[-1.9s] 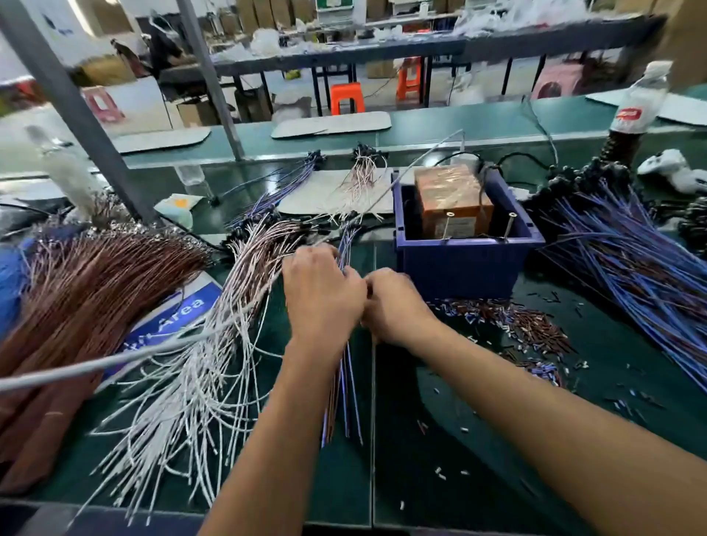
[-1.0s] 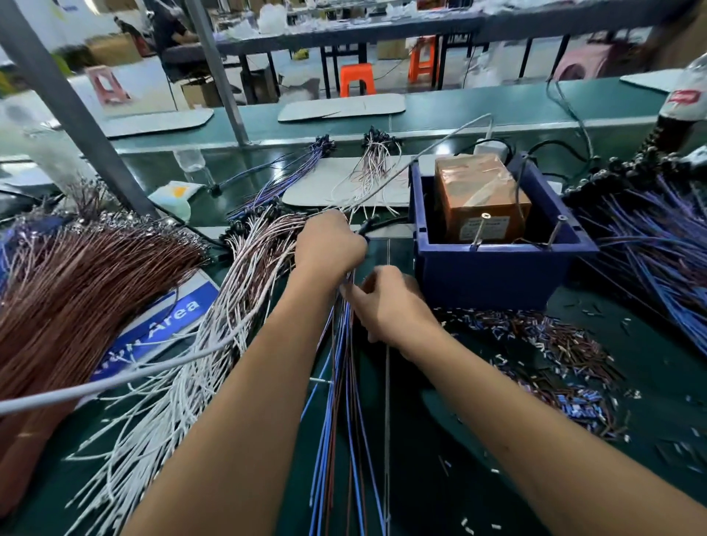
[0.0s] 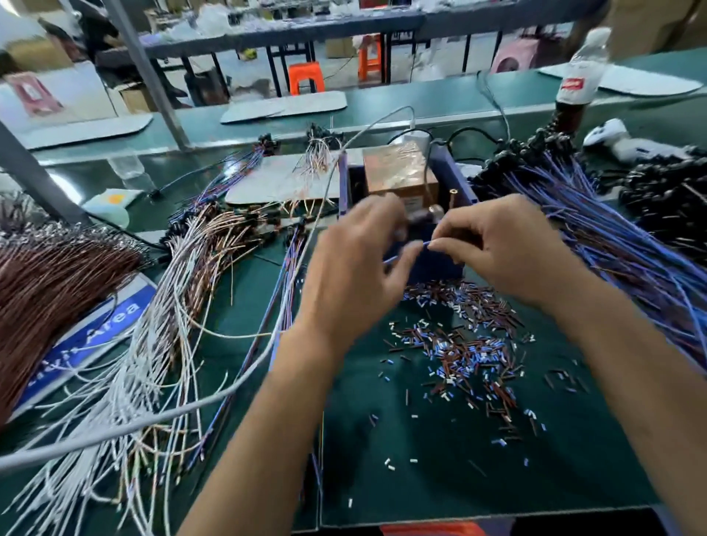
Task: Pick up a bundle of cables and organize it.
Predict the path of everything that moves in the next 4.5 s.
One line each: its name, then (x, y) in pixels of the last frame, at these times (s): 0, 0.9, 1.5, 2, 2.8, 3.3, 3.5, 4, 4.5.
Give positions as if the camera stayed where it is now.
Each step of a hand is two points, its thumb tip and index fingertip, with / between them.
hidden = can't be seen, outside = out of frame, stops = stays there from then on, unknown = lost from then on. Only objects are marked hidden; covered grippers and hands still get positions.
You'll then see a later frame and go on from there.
blue and brown cable with small bulb: (418, 248) (452, 248) (411, 284) (393, 298) (370, 369) (363, 375) (364, 379) (345, 378) (384, 368)
left hand: (416, 242)/(396, 233) (397, 278)/(391, 298) (427, 264)/(439, 255) (427, 245)/(416, 276) (416, 252)/(419, 280) (413, 270)/(432, 288) (416, 272)/(431, 295) (415, 283)/(418, 298) (418, 267)/(418, 264)
right hand: (432, 243)/(440, 246) (451, 244)/(444, 255) (417, 293)/(414, 306) (434, 259)/(432, 267) (424, 273)/(425, 274) (429, 267)/(430, 272) (426, 269)/(421, 268) (466, 243)/(467, 258) (405, 285)/(406, 296)

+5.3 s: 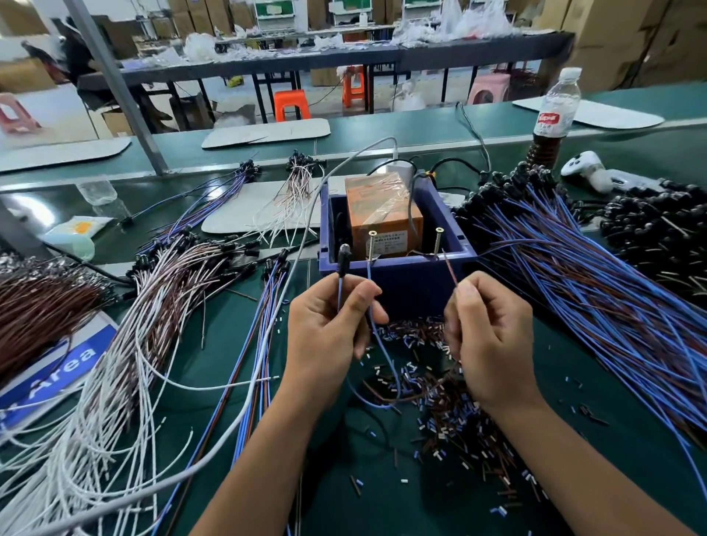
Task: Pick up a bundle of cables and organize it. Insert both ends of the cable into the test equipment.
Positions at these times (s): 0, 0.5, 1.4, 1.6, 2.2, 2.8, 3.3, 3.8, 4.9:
blue and brown cable with small bulb: (387, 400) (383, 390) (385, 381) (388, 376) (386, 369) (378, 369) (384, 378) (382, 378) (182, 207)
left hand: (367, 284)/(375, 295) (358, 277)/(361, 288) (358, 270)/(364, 288) (360, 271)/(365, 289) (353, 263)/(359, 279) (343, 258)/(351, 270) (357, 264)/(372, 280) (358, 265)/(369, 283) (129, 94)/(176, 107)
right hand: (462, 285)/(457, 323) (461, 276)/(459, 316) (453, 277)/(455, 320) (453, 272)/(463, 319) (468, 266)/(470, 313) (481, 264)/(464, 257) (465, 268)/(447, 254) (463, 269)/(447, 255) (155, 206)/(182, 230)

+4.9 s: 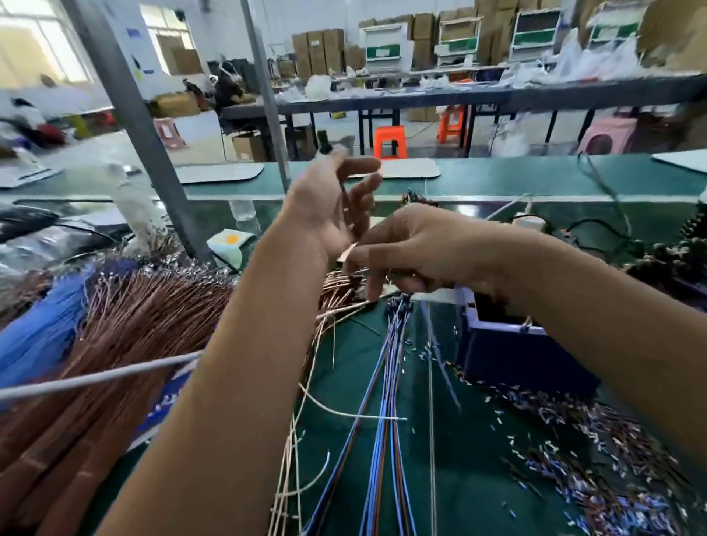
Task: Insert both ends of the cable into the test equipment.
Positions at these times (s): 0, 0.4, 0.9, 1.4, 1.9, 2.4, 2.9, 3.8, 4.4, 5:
blue and brown cable with small bulb: (365, 252) (345, 211) (317, 204) (330, 211) hidden hidden hidden hidden hidden hidden
blue and brown cable with small bulb: hidden hidden hidden hidden (383, 389) (390, 363) (452, 384) (533, 403) (536, 400) (541, 401)
left hand: (340, 156)/(378, 170) (300, 134)/(337, 158) (296, 219)/(297, 230) (348, 228)/(340, 232) (388, 322)/(386, 324) (407, 299)/(411, 300) (411, 276)/(392, 286) (518, 405)/(544, 389) (535, 388)/(541, 394) (516, 411)/(548, 401)
right hand: (351, 251)/(360, 271) (321, 193)/(322, 202) (350, 183)/(339, 184) (348, 188)/(349, 189) (387, 322)/(381, 311) (400, 361)/(395, 358) (466, 390)/(458, 388) (566, 393)/(561, 386) (588, 388)/(586, 398) (591, 380)/(589, 376)

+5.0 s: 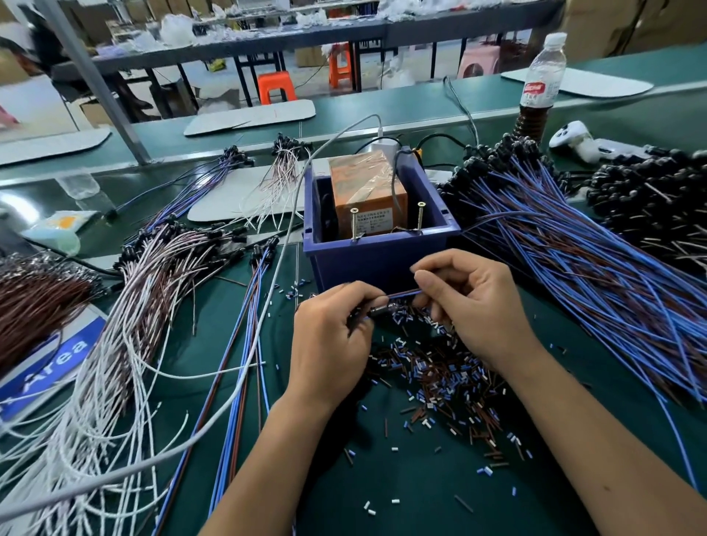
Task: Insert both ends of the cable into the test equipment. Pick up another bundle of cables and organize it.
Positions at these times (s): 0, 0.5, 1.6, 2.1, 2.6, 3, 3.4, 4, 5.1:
blue and brown cable with small bulb: (378, 305) (345, 301) (376, 326) (374, 339) (375, 341) (398, 345) (646, 299) (624, 183) hidden
left hand: (359, 320)/(384, 303) (344, 299)/(361, 302) (337, 261)/(337, 249) (338, 262)/(342, 247) (340, 263)/(350, 251) (367, 265)/(377, 255) (571, 200)/(566, 196) (590, 76)/(636, 85) (287, 342)/(283, 367)
right hand: (417, 275)/(412, 272) (471, 242)/(466, 240) (453, 239)/(446, 242) (435, 234)/(425, 249) (434, 234)/(424, 246) (465, 236)/(455, 255) outside (695, 171)/(675, 208) (337, 328)/(367, 340)

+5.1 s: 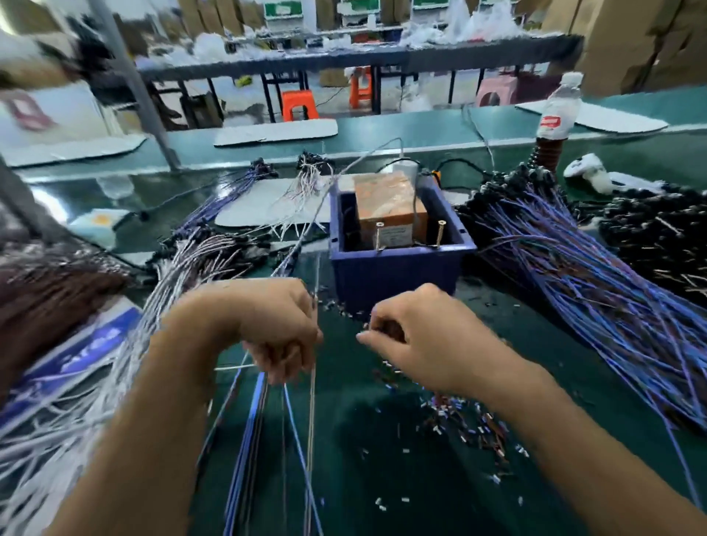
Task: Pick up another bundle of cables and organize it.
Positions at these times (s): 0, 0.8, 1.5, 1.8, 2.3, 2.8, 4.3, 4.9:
blue and brown cable with small bulb: hidden (251, 362) (280, 290) (361, 269) (388, 316) (382, 318) (353, 307) (383, 309)
left hand: (306, 343)/(302, 366) (268, 283)/(264, 275) (258, 215)/(235, 210) (245, 215)/(239, 233) (410, 302)/(404, 291) (402, 312)/(405, 303) (379, 287)/(386, 305) (374, 271)/(380, 286)
right hand: (355, 333)/(382, 346) (280, 314)/(293, 329) (250, 307)/(255, 257) (376, 258)/(355, 266) (424, 288)/(416, 306) (419, 294)/(410, 306) (474, 250)/(459, 285) (446, 262)/(439, 280)

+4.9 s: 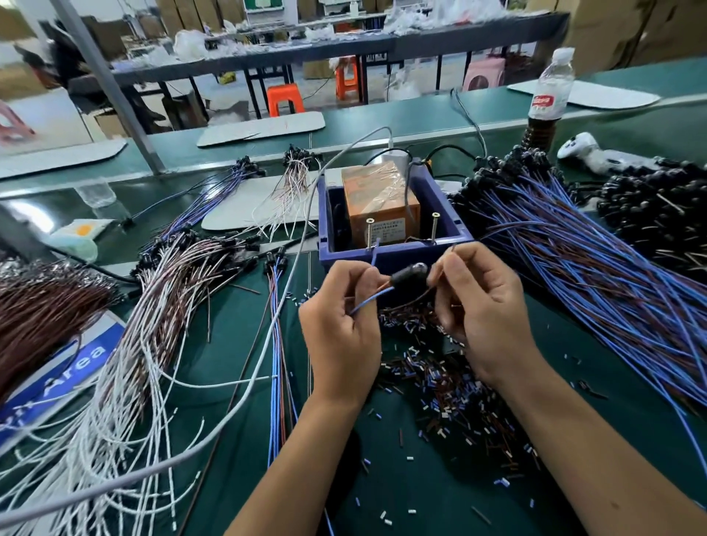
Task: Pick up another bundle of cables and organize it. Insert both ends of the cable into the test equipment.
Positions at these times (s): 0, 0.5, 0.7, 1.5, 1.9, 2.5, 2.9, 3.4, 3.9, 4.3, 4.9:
blue and brown cable with small bulb: (381, 309) (379, 337) (382, 345) (375, 351) (392, 338) (615, 358) (657, 241) hidden hidden hidden hidden
left hand: (369, 270)/(376, 286) (353, 271)/(358, 269) (359, 275)/(368, 270) (352, 281)/(368, 260) (352, 279)/(372, 269) (569, 204)/(623, 217) (579, 171)/(619, 186) (587, 156)/(608, 187) (365, 361)/(352, 395) (261, 314)/(252, 318) (262, 285)/(256, 284)
right hand: (444, 256)/(439, 275) (468, 249)/(462, 247) (458, 252)/(450, 242) (456, 250)/(447, 241) (467, 254)/(456, 248) outside outside/(693, 271) (589, 262)/(624, 240) (360, 359)/(362, 358) (278, 329)/(287, 323) (276, 315)/(296, 320)

